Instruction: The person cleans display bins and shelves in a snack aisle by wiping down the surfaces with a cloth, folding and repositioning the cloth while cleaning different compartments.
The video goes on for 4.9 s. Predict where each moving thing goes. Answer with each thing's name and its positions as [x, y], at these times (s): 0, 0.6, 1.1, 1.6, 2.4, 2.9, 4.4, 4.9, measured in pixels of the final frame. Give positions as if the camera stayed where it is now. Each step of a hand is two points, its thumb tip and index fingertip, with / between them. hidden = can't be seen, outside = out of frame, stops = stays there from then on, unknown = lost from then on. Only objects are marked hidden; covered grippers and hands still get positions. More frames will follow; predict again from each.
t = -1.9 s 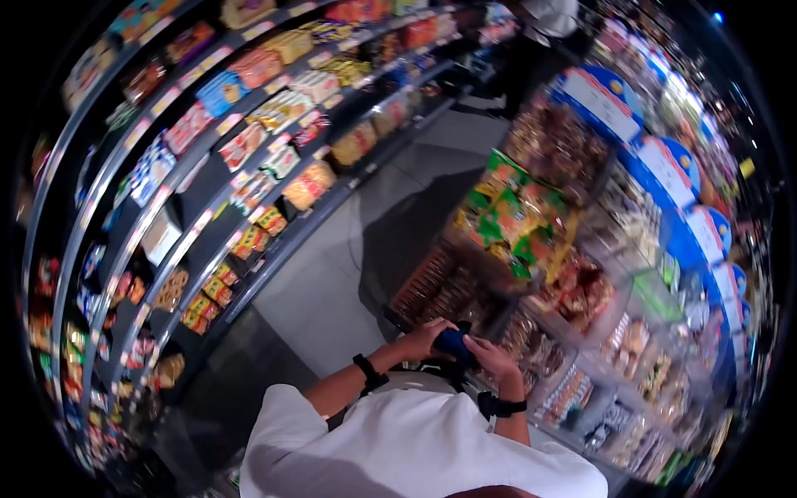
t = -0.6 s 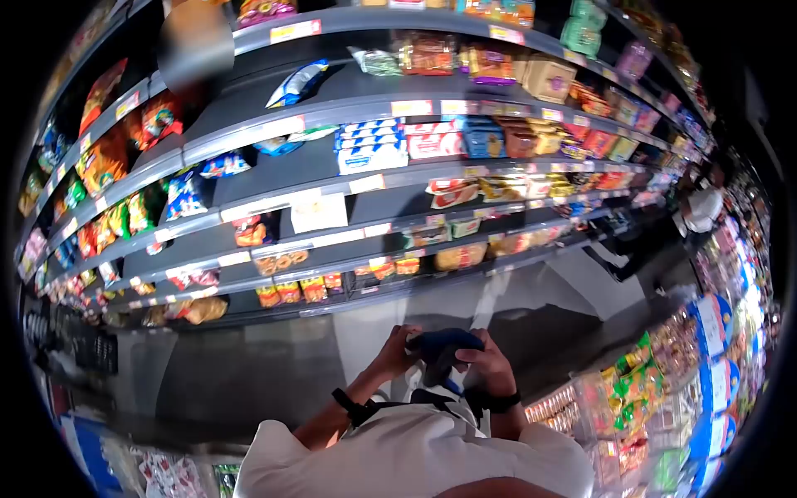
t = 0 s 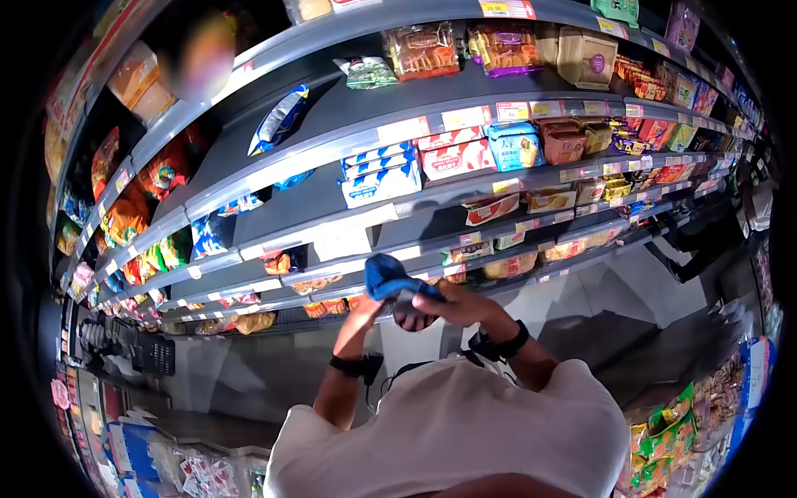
blue cleaning cloth: [396, 284] [504, 310] [533, 452] outside outside outside outside outside
left hand: [391, 279]/[400, 276] [513, 271]/[523, 256] [529, 427]/[532, 434] outside outside outside outside outside
right hand: [413, 306]/[404, 318] [475, 373]/[452, 371] [516, 483]/[534, 473] outside outside outside/[588, 495] outside outside

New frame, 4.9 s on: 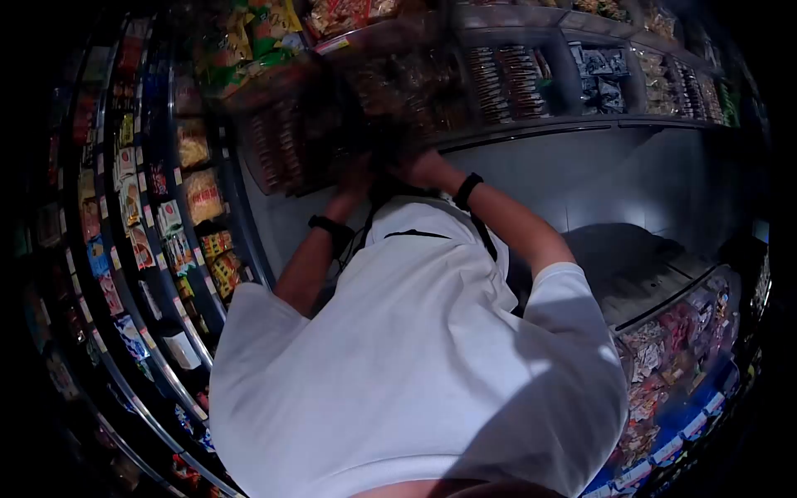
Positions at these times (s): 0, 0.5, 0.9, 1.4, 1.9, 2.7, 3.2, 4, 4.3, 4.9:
blue cleaning cloth: [384, 156] [469, 130] [417, 144] [431, 133] [476, 70] [467, 62] [466, 61] outside outside outside
left hand: [381, 166]/[378, 142] [453, 149]/[460, 133] [401, 149]/[403, 142] [429, 139]/[424, 135] [481, 73]/[468, 52] [479, 86]/[464, 56] [476, 82]/[459, 54] [468, 6]/outside [522, 14]/outside outside
right hand: [385, 168]/[389, 154] [463, 151]/[476, 147] [408, 161]/[423, 162] [444, 139]/[454, 141] [476, 98]/[478, 58] [472, 85]/[470, 56] [474, 86]/[474, 61] [474, 11]/outside [522, 8]/outside outside

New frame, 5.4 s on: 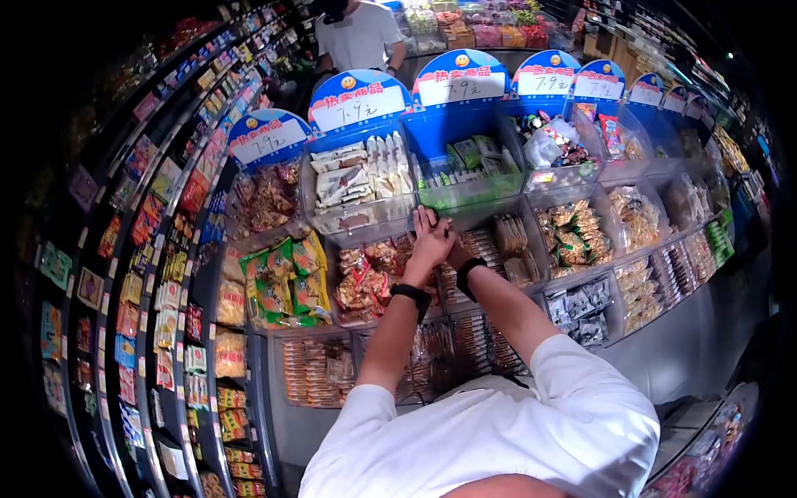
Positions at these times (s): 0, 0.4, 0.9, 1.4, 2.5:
blue cleaning cloth: [430, 219] [432, 236] [439, 255] [533, 241] [557, 227]
left hand: [451, 233]/[446, 219] [456, 254]/[455, 239] [454, 274]/[453, 256] [536, 248]/[531, 223] [552, 244]/[549, 232]
right hand: [429, 232]/[418, 220] [432, 259]/[424, 242] [433, 280]/[426, 257] [527, 242]/[528, 234] [544, 247]/[541, 241]

